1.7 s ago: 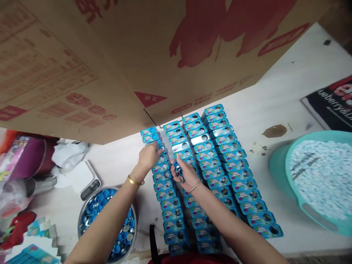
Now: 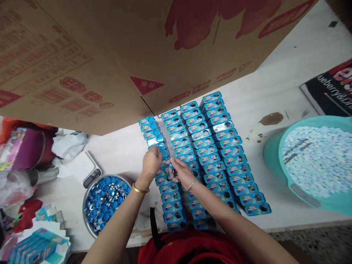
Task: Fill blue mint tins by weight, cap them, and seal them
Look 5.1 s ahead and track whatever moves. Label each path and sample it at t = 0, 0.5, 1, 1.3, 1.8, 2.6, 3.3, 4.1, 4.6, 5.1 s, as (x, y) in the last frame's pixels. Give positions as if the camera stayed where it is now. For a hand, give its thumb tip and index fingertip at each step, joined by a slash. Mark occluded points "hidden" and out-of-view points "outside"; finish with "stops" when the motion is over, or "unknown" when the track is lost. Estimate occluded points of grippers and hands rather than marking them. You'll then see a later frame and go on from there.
handful of blue caps: (174, 172) (175, 181) (177, 185) (183, 186) (185, 195) (180, 192) (182, 200) hidden hidden hidden
left hand: (160, 154)/(161, 154) (164, 154)/(158, 155) (166, 170)/(168, 168) (166, 161)/(161, 162) (180, 193)/(184, 187) (168, 169)/(161, 169) (168, 178)/(167, 178) (176, 198)/(175, 199) (177, 185)/(170, 188) (110, 243)/(113, 242)
right hand: (171, 157)/(167, 163) (172, 167)/(169, 164) (174, 169)/(171, 168) (181, 166)/(175, 172) (180, 171)/(176, 182) (181, 184)/(176, 185) (182, 196)/(180, 193) (180, 208)/(183, 201) (184, 215)/(187, 215) (122, 236)/(114, 216)

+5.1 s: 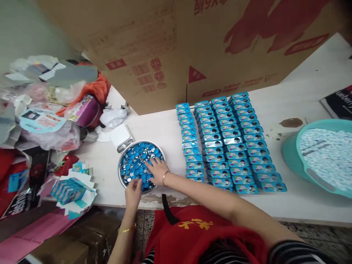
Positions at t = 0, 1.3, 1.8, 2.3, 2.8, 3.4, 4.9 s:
handful of blue caps: hidden (145, 173) (176, 182) (223, 202) (220, 190) (226, 197) (252, 205)
left hand: (144, 178)/(143, 183) (141, 174)/(139, 173) (159, 172)/(158, 172) (200, 160)/(196, 161) (214, 170)/(207, 172) (201, 167)/(199, 168) (209, 173)/(205, 169)
right hand: (151, 179)/(147, 164) (140, 165)/(142, 163) (169, 171)/(172, 171) (215, 190)/(213, 189) (211, 188)/(213, 187) (219, 184)/(215, 184) (245, 187)/(237, 189)

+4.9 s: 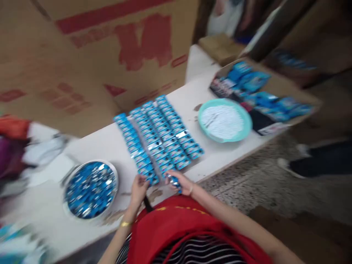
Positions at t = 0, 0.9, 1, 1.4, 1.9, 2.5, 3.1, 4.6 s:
handful of blue caps: (174, 182) (169, 192) (168, 191) (168, 195) (165, 195) (170, 192) (179, 195) (180, 186)
left hand: (149, 174)/(147, 172) (150, 178)/(147, 180) (157, 184)/(156, 179) (149, 185)/(149, 186) (152, 183)/(148, 187) (169, 188)/(165, 188) (171, 184)/(170, 187) (167, 165)/(164, 167)
right hand: (166, 172)/(165, 176) (161, 179)/(159, 186) (161, 178)/(159, 187) (159, 185)/(158, 190) (155, 196)/(157, 195) (165, 198)/(167, 197) (173, 187)/(174, 191) (175, 174)/(172, 177)

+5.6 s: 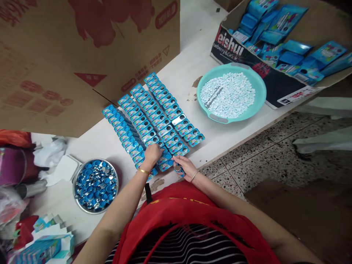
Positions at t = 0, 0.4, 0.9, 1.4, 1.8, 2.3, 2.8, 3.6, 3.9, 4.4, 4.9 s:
handful of blue caps: (179, 169) (176, 162) (173, 156) (167, 152) (163, 151) (165, 148) (161, 147) (160, 144) (156, 141) (159, 137) hidden
left hand: (162, 149)/(160, 151) (166, 151)/(164, 151) (156, 145)/(157, 147) (160, 143)/(157, 147) (158, 151)/(160, 150) (155, 140)/(151, 141) (159, 145)/(158, 145) (153, 134)/(151, 134) (156, 140)/(156, 141) (150, 129)/(145, 133) (158, 139)/(160, 138)
right hand: (173, 157)/(173, 160) (171, 149)/(172, 154) (168, 144)/(169, 149) (164, 140)/(163, 144) (158, 140)/(159, 143) (162, 136)/(159, 144) (156, 134)/(157, 137) (155, 133)/(158, 136) (151, 129)/(152, 136) (158, 126)/(156, 134) (159, 121)/(152, 129)

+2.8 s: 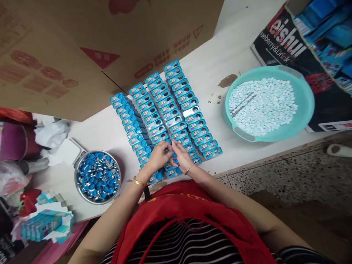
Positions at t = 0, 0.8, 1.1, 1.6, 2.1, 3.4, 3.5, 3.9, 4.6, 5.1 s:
handful of blue caps: (174, 156) (174, 152) (170, 150) (174, 144) hidden hidden hidden hidden hidden hidden
left hand: (172, 152)/(171, 152) (165, 136)/(162, 135) (170, 147)/(169, 147) (162, 129)/(155, 131) (173, 146)/(174, 145) (155, 123)/(155, 124) (156, 124)/(154, 125) (159, 124)/(153, 128) (111, 155)/(114, 159) (100, 208)/(107, 209)
right hand: (172, 141)/(171, 142) (171, 140)/(172, 142) (168, 136)/(166, 141) (174, 131)/(169, 138) (176, 124)/(167, 133) (172, 124)/(171, 126) (171, 123)/(170, 127) (168, 123)/(167, 127) (116, 157)/(117, 155) (101, 188)/(93, 182)

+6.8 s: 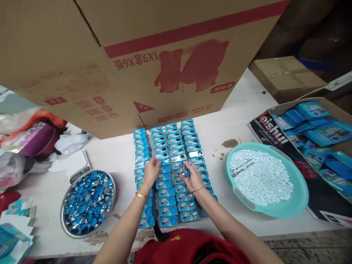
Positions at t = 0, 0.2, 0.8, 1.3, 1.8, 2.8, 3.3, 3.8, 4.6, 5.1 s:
handful of blue caps: (184, 172) (184, 168) (178, 162) (179, 156) (181, 154) (178, 151) (175, 150) (176, 151) (173, 145) (170, 147)
left hand: (161, 163)/(160, 164) (165, 154)/(163, 156) (176, 155)/(173, 161) (165, 147)/(163, 150) unknown
right hand: (185, 163)/(186, 164) (185, 159)/(186, 161) (179, 153)/(178, 157) (180, 147)/(178, 151) (182, 147)/(181, 150) (179, 143)/(174, 147) (176, 139)/(171, 145) (175, 142)/(172, 146) (170, 143)/(169, 147) (165, 147)/(168, 149)

